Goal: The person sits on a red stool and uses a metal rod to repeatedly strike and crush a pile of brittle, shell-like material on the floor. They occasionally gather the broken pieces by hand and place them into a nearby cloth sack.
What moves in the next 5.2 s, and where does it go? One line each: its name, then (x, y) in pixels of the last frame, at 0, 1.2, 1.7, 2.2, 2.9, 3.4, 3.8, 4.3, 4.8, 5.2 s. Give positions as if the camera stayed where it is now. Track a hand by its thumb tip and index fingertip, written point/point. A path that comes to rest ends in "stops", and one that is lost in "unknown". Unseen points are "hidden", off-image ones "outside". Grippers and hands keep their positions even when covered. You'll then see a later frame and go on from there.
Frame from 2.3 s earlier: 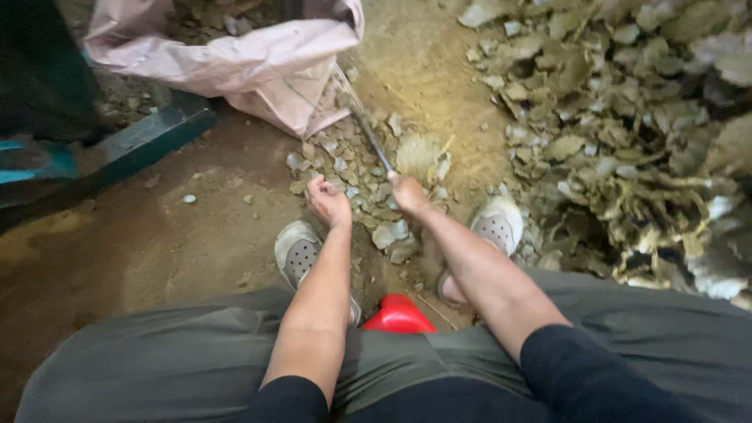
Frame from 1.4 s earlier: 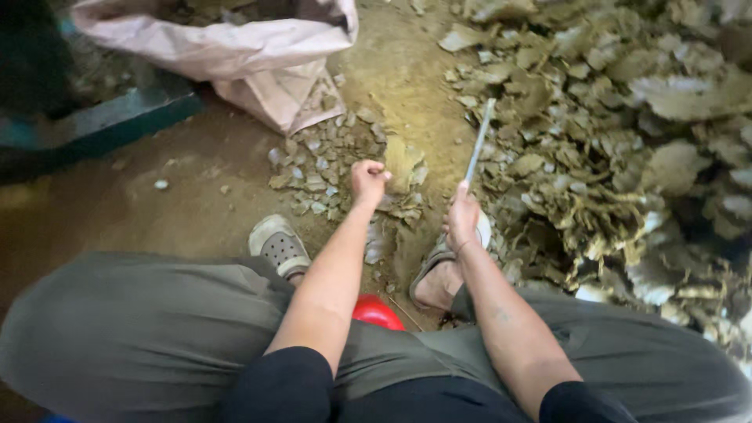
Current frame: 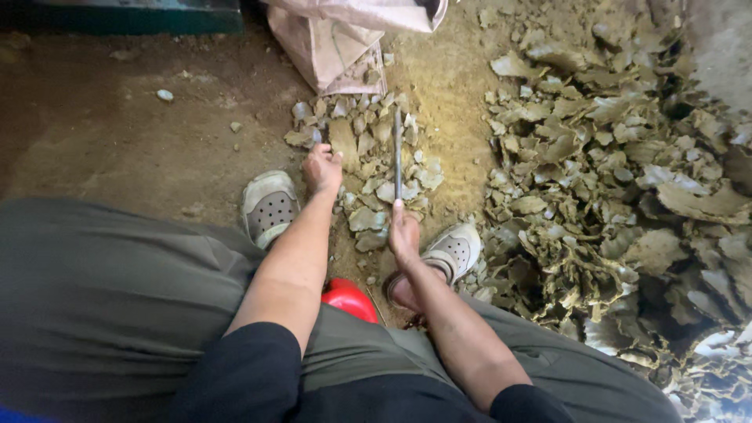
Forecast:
metal rod: (398, 162) (385, 170) (379, 158) (365, 171) (375, 166) (386, 189) (379, 193) (412, 176) (417, 183) (424, 184)
oval yellowish shell-like flake: hidden hidden hidden hidden hidden hidden hidden (382, 195) (352, 152) (355, 151)
left hand: (339, 155)/(328, 149) (336, 154)/(329, 150) (339, 156)/(333, 155) (339, 155)/(337, 156) (334, 158)/(335, 156) (333, 165)/(335, 164) (350, 182)/(344, 180) (379, 206)/(369, 189) (345, 154)/(334, 155) (338, 148)/(334, 146)
right hand: (397, 199)/(391, 221) (390, 202)/(389, 225) (385, 204)/(383, 222) (379, 208)/(382, 228) (382, 214)/(384, 227) (400, 224)/(403, 238) (396, 226)/(400, 246) (410, 222)/(405, 240) (413, 226)/(406, 245) (414, 229)/(407, 251)

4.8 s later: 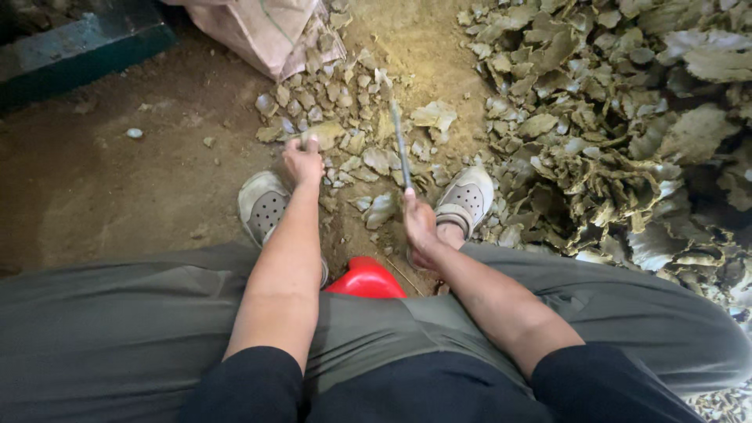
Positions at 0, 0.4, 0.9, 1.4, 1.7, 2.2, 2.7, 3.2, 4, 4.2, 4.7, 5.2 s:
metal rod: (401, 146) (409, 144) (413, 155) (350, 163) (349, 157) (366, 162) (339, 129) (370, 127) (377, 131) (361, 139) (358, 167) (367, 150)
left hand: (319, 138)/(308, 142) (310, 134)/(306, 133) (326, 141)/(314, 132) (316, 137)/(314, 139) (317, 138)/(316, 140) (320, 137)/(320, 140) (363, 200)/(360, 184) (372, 187)/(376, 165) (325, 133)/(321, 140) (324, 132)/(318, 140) (327, 132)/(326, 135) (330, 143)/(328, 133)
right hand: (408, 192)/(408, 213) (411, 194)/(412, 218) (415, 194)/(402, 215) (374, 202)/(380, 220) (369, 201)/(375, 218) (380, 202)/(386, 220) (366, 171)/(374, 185) (393, 168)/(398, 186) (392, 175)/(397, 189) (381, 185)/(387, 201) (377, 195)/(386, 210) (385, 191)/(394, 207)

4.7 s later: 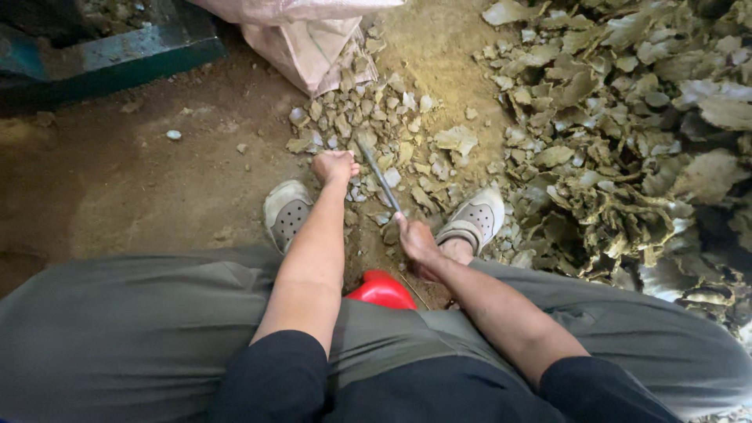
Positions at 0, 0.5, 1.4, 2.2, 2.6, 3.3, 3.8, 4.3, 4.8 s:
metal rod: (381, 182) (391, 167) (398, 169) (480, 165) (418, 174) (398, 140) (391, 161) (393, 170) (396, 160)
left hand: (352, 147)/(351, 150) (355, 157)/(353, 148) (356, 154)/(357, 142) (411, 228)/(422, 212) (380, 154)/(374, 141) (355, 157)/(356, 138) (349, 160)/(345, 141) (351, 162)/(348, 142) (349, 159)/(343, 137)
right hand: (398, 211)/(404, 226) (406, 207)/(412, 224) (411, 201)/(414, 214) (466, 194)/(454, 207) (431, 199)/(436, 221) (417, 186)/(422, 200) (403, 200)/(406, 214) (408, 206)/(411, 225) (410, 204)/(412, 224)

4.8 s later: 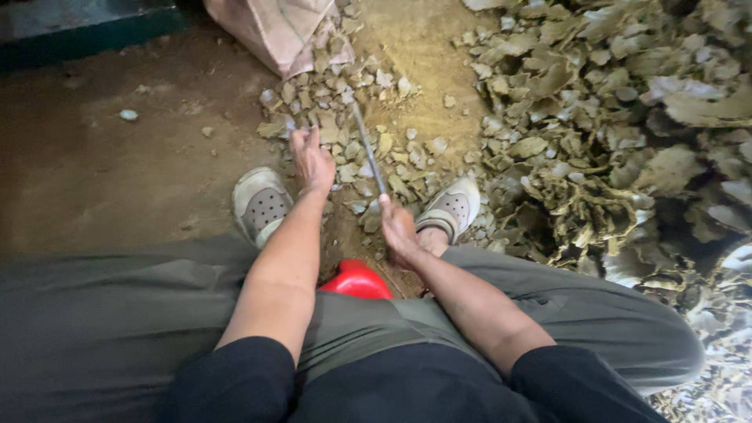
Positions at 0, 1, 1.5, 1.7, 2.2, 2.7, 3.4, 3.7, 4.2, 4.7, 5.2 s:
metal rod: (370, 153) (361, 154) (353, 167) (366, 155) (367, 161) (370, 151) (362, 165) (357, 150) (356, 167) (353, 160) (356, 172)
left hand: (321, 151)/(315, 129) (362, 212)/(356, 206) (367, 219)/(372, 204) (364, 226)/(369, 206) (292, 118)/(287, 107) (313, 132)/(296, 136) (322, 140)/(315, 138) (318, 133)/(310, 135) (319, 137)/(313, 141) (316, 139)/(311, 143) (271, 132)/(261, 109)
right hand: (384, 198)/(386, 218) (379, 198)/(379, 214) (380, 195)/(391, 210) (388, 191)/(396, 208) (390, 194)/(397, 211) (386, 191)/(386, 207) (380, 201)/(386, 217) (375, 197)/(382, 215) (372, 203)/(379, 222) (369, 208)/(376, 228) (373, 209)/(383, 235)

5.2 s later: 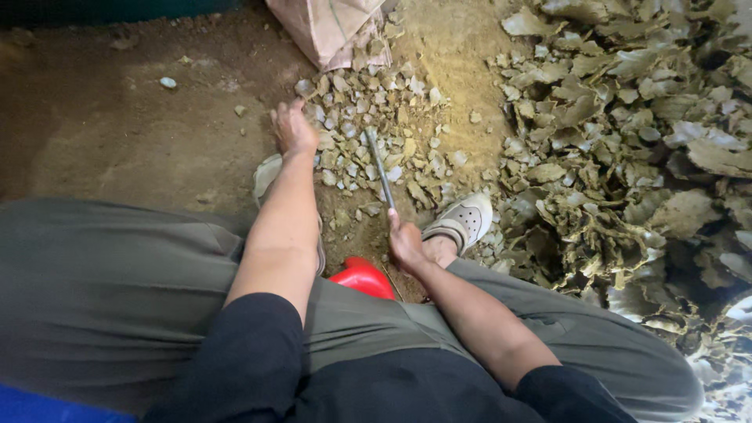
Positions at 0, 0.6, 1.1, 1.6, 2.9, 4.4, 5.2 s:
metal rod: (381, 173) (379, 159) (380, 156) (378, 177) (379, 172) (369, 169) (390, 160)
left hand: (306, 122)/(300, 98) (330, 118)/(326, 116) (310, 130)/(305, 102) (327, 136)/(317, 121) (338, 147)/(342, 133) (328, 123)/(325, 126) (338, 126)/(333, 123)
right hand: (392, 211)/(397, 238) (393, 204)/(396, 225) (392, 202)/(396, 221) (391, 205)/(399, 230) (391, 208)/(396, 229) (383, 208)/(387, 227) (402, 200)/(403, 221)

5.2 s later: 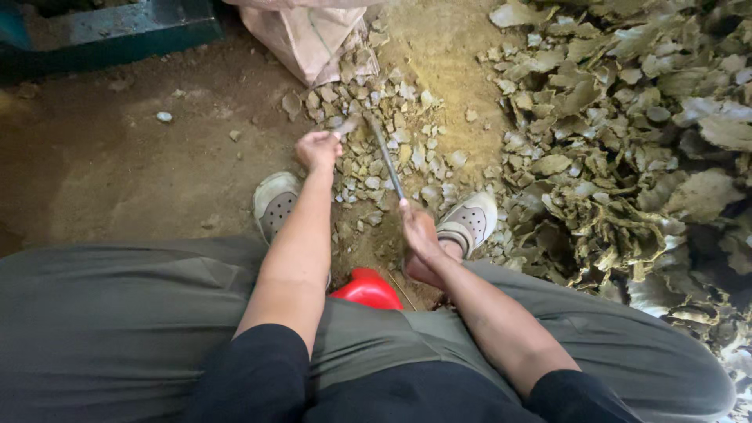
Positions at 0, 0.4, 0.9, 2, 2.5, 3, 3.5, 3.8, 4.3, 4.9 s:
metal rod: (388, 162) (387, 155) (377, 178) (448, 177) (489, 185) (415, 162) (434, 162) (431, 163) (382, 178) (400, 179)
left hand: (334, 133)/(329, 131) (345, 136)/(344, 138) (333, 134)/(330, 133) (415, 171)/(421, 162) (432, 192)/(437, 190) (316, 96)/(309, 89) (348, 140)/(342, 135) (353, 137)/(347, 134) (355, 141)/(352, 142) (351, 140)/(348, 134)
right hand: (403, 201)/(407, 222) (402, 205)/(405, 225) (396, 209)/(403, 226) (437, 228)/(423, 246) (480, 217)/(467, 236) (426, 208)/(425, 230) (431, 196)/(425, 222) (426, 199)/(417, 223) (397, 214)/(403, 236) (404, 219)/(396, 240)

